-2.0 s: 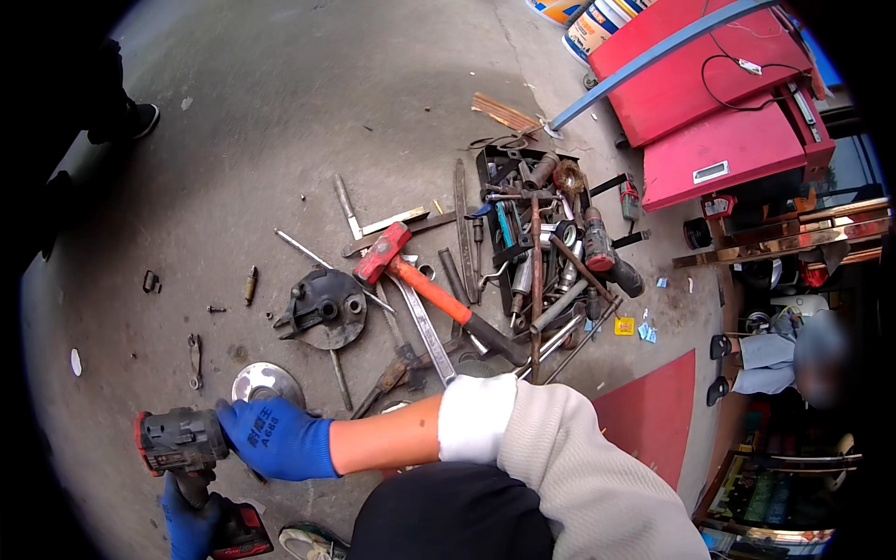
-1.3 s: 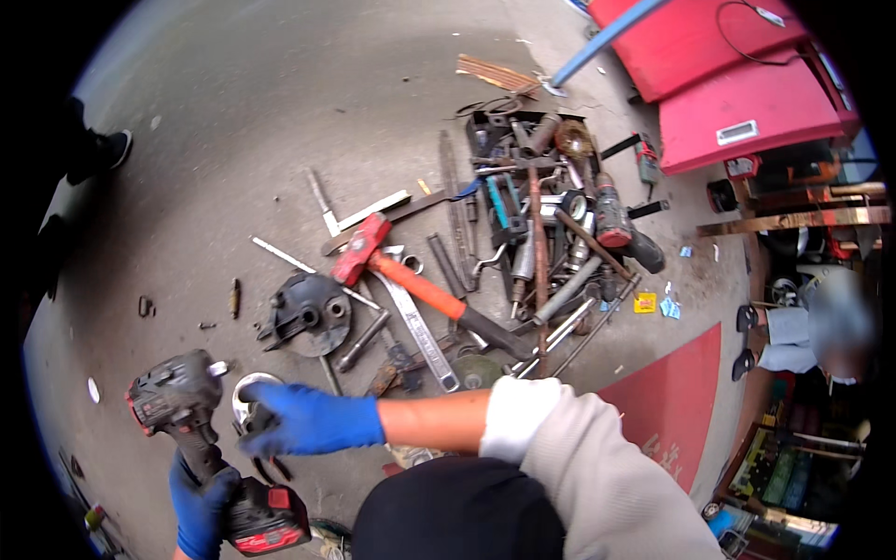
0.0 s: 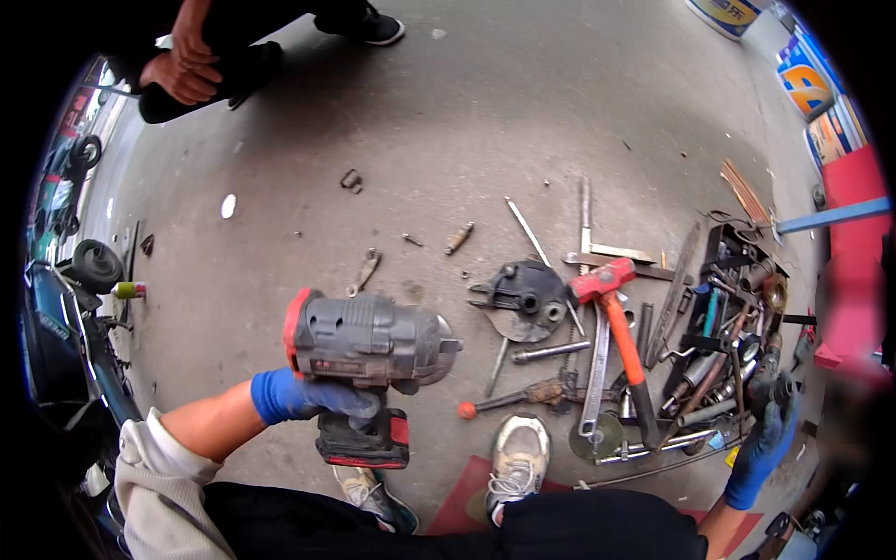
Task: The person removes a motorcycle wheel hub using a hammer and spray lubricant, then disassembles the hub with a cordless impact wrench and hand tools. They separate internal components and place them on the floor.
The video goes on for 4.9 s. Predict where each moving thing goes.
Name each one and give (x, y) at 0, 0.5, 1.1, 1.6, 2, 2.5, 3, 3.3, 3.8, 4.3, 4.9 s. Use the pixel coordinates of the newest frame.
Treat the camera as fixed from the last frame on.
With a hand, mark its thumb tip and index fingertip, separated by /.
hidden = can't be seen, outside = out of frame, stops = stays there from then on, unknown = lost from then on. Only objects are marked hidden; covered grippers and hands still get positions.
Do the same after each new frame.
gray and red cordless impact wrench: (364, 353) (342, 388) (365, 390) (684, 352) (698, 365) (575, 374) (499, 366) (429, 386) (371, 375) (356, 335) (338, 328)
drill chuck adapter with bit: (781, 392) (467, 385) (456, 373) (600, 230) (629, 280) (339, 359) (357, 342) (316, 352) (285, 358) (276, 341) (263, 319)
black round drum brake plate: (524, 300) (524, 300) (524, 300) (524, 300) (517, 295) (198, 367) (213, 387) (211, 387) (219, 374) (225, 365) (216, 364)
left hand: (371, 414)/(405, 368) (353, 445)/(381, 395) (379, 446)/(407, 408) (471, 281)/(466, 251) (521, 295)/(506, 280) (181, 369)/(194, 335) (196, 388)/(208, 365) (200, 391)/(207, 370) (222, 396)/(223, 392) (229, 382)/(228, 384) (204, 368)/(209, 345)
right hand: (758, 408)/(773, 383) (458, 404)/(461, 361) (451, 399)/(461, 351) (631, 386)/(627, 357) (664, 402)/(654, 368) (534, 427)/(484, 364) (468, 453)/(449, 397) (427, 458)/(385, 399) (367, 452)/(357, 396) (354, 400)/(354, 374) (337, 396)/(336, 389)

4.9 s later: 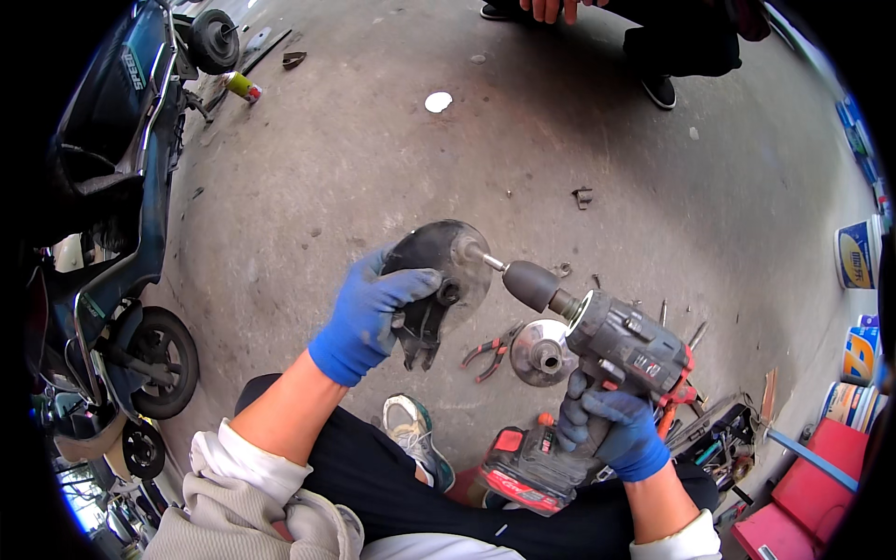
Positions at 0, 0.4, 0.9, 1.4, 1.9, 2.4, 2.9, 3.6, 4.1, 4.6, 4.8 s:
gray and red cordless impact wrench: (622, 358) (563, 403) (548, 408) (661, 360) (618, 372) (562, 421) (647, 366) (519, 416) (561, 415) (641, 363) (625, 370)
drill chuck adapter with bit: (531, 284) (500, 298) (498, 310) (558, 299) (528, 303) (510, 295) (543, 294) (491, 312) (510, 291) (540, 292) (533, 294)
black round drum brake plate: (440, 280) (438, 281) (447, 279) (458, 284) (453, 277) (455, 268) (450, 284) (449, 279) (455, 265) stops
left hand: (428, 277)/(441, 255) (440, 277)/(450, 261) (452, 295)/(448, 290) (463, 302)/(457, 294) (456, 301)/(448, 294) (436, 268)/(452, 241) (443, 292)/(449, 269) (456, 287)/(453, 276) (438, 263)/(454, 244) (455, 293)/(452, 286) (465, 289)/(459, 281)
right hand: (590, 400)/(573, 387) (524, 420)/(522, 381) (539, 447)/(549, 394) (634, 407)/(620, 388) (584, 420)/(580, 383) (547, 433)/(549, 389) (614, 415)/(603, 389) (536, 432)/(551, 409) (538, 433)/(543, 393) (605, 407)/(602, 384) (588, 416)/(589, 380)

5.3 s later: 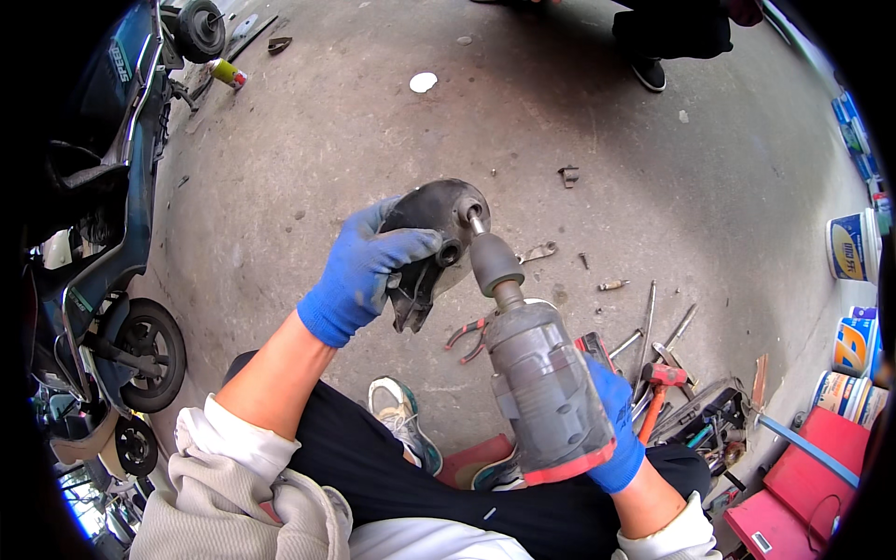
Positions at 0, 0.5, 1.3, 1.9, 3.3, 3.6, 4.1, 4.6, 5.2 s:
gray and red cordless impact wrench: (546, 392) (681, 333) (653, 333) (717, 386) (644, 347) (651, 325) (609, 355) (494, 389) (591, 360)
drill chuck adapter with bit: (494, 262) (614, 236) (541, 233) (636, 286) (537, 282) (540, 265) (518, 243) (472, 261) (507, 269)
black round drum brake plate: (434, 238) (460, 228) (538, 373) (448, 248) (452, 259) (442, 250) (443, 234) (437, 229) (448, 249)
left hand: (430, 236)/(437, 212) (441, 290)/(443, 280) (536, 390)/(544, 318) (454, 250)/(444, 224) (449, 268)/(448, 239) (439, 251)/(435, 227) (427, 218)/(432, 203) (433, 230)/(425, 212) (447, 254)/(439, 227)
right hand: (525, 415)/(530, 369) (632, 361)/(625, 334) (590, 390)/(607, 326) (642, 424)/(655, 366) (612, 394)/(613, 357) (622, 377)/(610, 352) (553, 379)/(554, 342) (520, 400)/(531, 371) (564, 412)/(566, 361)

